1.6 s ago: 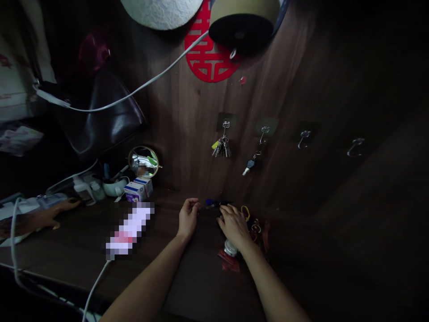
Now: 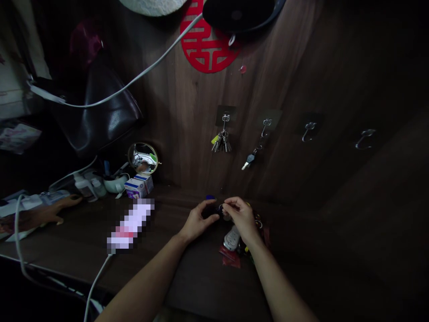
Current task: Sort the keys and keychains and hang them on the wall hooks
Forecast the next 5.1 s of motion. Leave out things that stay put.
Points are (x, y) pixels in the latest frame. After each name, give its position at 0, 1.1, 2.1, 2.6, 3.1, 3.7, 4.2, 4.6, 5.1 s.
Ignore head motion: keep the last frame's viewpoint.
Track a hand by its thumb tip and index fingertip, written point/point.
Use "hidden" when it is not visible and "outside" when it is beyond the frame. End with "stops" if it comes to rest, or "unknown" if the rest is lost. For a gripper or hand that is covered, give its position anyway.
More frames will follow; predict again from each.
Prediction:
black key bunch with blue fob: (221, 210) (213, 210) (214, 214) (214, 215) (223, 208) (259, 158) (260, 150) stops
left hand: (217, 216)/(217, 202) (209, 202)/(214, 199) (210, 206)/(221, 209) (212, 208)/(218, 209) (213, 206)/(216, 206) (216, 208)/(217, 209) stops
right hand: (223, 203)/(225, 203) (224, 201)/(222, 202) (229, 200)/(226, 200) (220, 206)/(218, 205) (233, 198)/(232, 200) (268, 146)/(265, 149) (269, 133)/(268, 136) (266, 143)/(264, 144) (249, 190)/(246, 188)

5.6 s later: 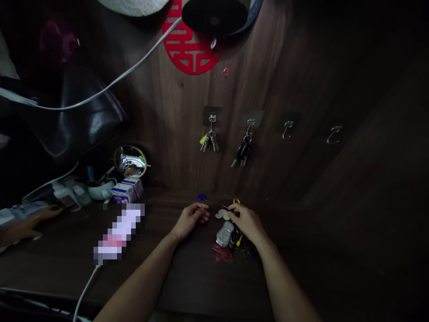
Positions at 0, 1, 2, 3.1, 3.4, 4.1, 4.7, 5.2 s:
white Mickey keychain with silver fob: (225, 227) (214, 226) (210, 229) (213, 226) (215, 227) (238, 196) (245, 153) (243, 155)
right hand: (230, 212)/(227, 210) (217, 205)/(214, 198) (207, 213)/(207, 216) (212, 206)/(212, 208) (213, 207)/(213, 212) (245, 176)/(244, 180) (256, 131)/(256, 138) (252, 139)/(252, 143)

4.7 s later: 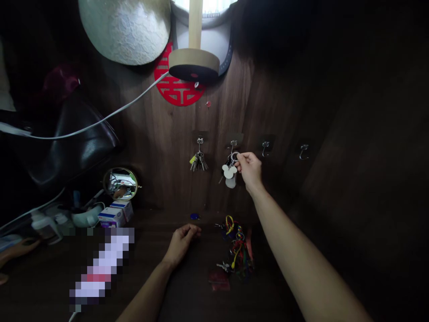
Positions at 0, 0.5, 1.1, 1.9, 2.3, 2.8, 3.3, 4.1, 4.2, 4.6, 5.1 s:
blue key fob on ring: (194, 216) (194, 216) (194, 216) (194, 216) (194, 216) (194, 216) (194, 220) (209, 241) (207, 238) (204, 240) (200, 240)
left hand: (198, 226)/(200, 232) (197, 226)/(200, 231) (197, 226)/(200, 232) (198, 228)/(200, 234) (199, 230)/(201, 236) (198, 228)/(201, 232) (189, 221)/(193, 225) (200, 231)/(201, 227) (203, 234)/(203, 230) (200, 230)/(200, 233) (199, 229)/(198, 232)
right hand: (238, 153)/(239, 158) (235, 159)/(237, 162) (236, 188)/(234, 186) (233, 217)/(230, 216) (235, 221)/(231, 221) (209, 227)/(203, 217) (201, 228)/(196, 222) (208, 228)/(209, 227) (206, 228)/(208, 227) (205, 227)/(205, 227) (199, 230)/(198, 229)

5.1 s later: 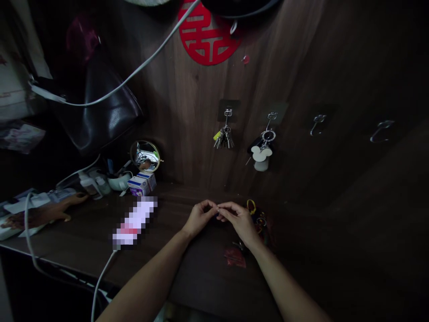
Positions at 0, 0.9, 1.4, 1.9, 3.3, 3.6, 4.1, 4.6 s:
blue key fob on ring: (219, 218) (287, 183) (323, 143) (319, 145) (307, 148) stops
keys with red tag: (237, 252) (237, 252) (237, 252) (237, 252) (237, 252) (237, 252) (240, 253) (228, 231)
small red flat packet: (231, 254) (231, 254) (231, 254) (231, 254) (231, 254) (231, 254) (231, 254) (226, 237)
left hand: (219, 208)/(217, 210) (219, 206)/(217, 213) (220, 206)/(217, 213) (220, 206)/(217, 214) (222, 210)/(220, 220) (229, 224)/(228, 231) (243, 250)/(247, 245) (226, 212)/(225, 216)
right hand: (219, 209)/(218, 208) (291, 173)/(292, 175) (325, 133)/(329, 133) (324, 134)/(325, 134) (260, 206)/(258, 205) (252, 211)/(247, 210) (254, 209)/(249, 209) (242, 212)/(236, 211)

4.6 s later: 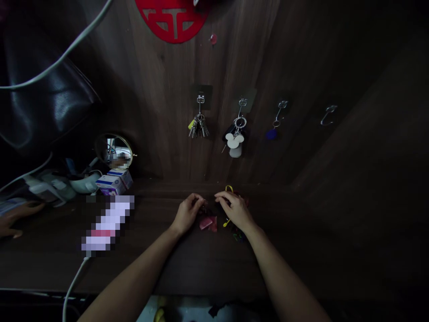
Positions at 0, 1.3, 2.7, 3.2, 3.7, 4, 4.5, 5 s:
keys with red tag: (208, 217) (210, 211) (210, 210) (208, 204) (220, 196) (232, 194) (278, 159) (283, 140)
left hand: (205, 200)/(204, 203) (210, 206)/(210, 202) (210, 207)/(205, 204) (202, 199)/(202, 200) (201, 197)/(199, 199) (203, 199)/(203, 199) stops
right hand: (220, 197)/(214, 198) (212, 193)/(214, 198) (210, 196)/(213, 202) (214, 194)/(214, 199) (229, 186)/(227, 189) (246, 181)/(244, 181) (289, 142)/(286, 144) (297, 112)/(296, 116)

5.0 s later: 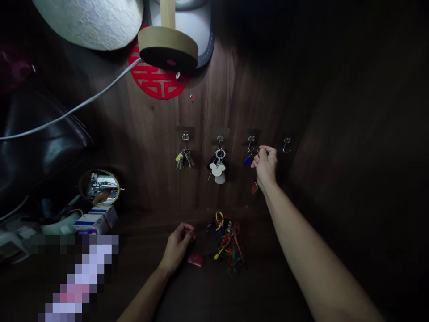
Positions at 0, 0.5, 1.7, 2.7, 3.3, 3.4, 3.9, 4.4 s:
keys with red tag: (255, 170) (250, 169) (243, 175) stops
yellow cord keychain with blue fob: (219, 221) (219, 221) (219, 221) (208, 228) (194, 233) (193, 234) (189, 240) (190, 242)
left hand: (194, 230)/(194, 231) (193, 230)/(194, 231) (193, 232)/(193, 232) (193, 232)/(194, 231) (193, 232)/(194, 221) (193, 231)/(195, 227) (189, 232)/(187, 228) (185, 228)/(183, 232)
right hand: (261, 147)/(261, 149) (251, 152)/(253, 153) (232, 212)/(230, 208) (214, 230)/(212, 229) (201, 230)/(200, 226) (200, 230)/(198, 226) (191, 243)/(193, 230) (196, 230)/(194, 236)

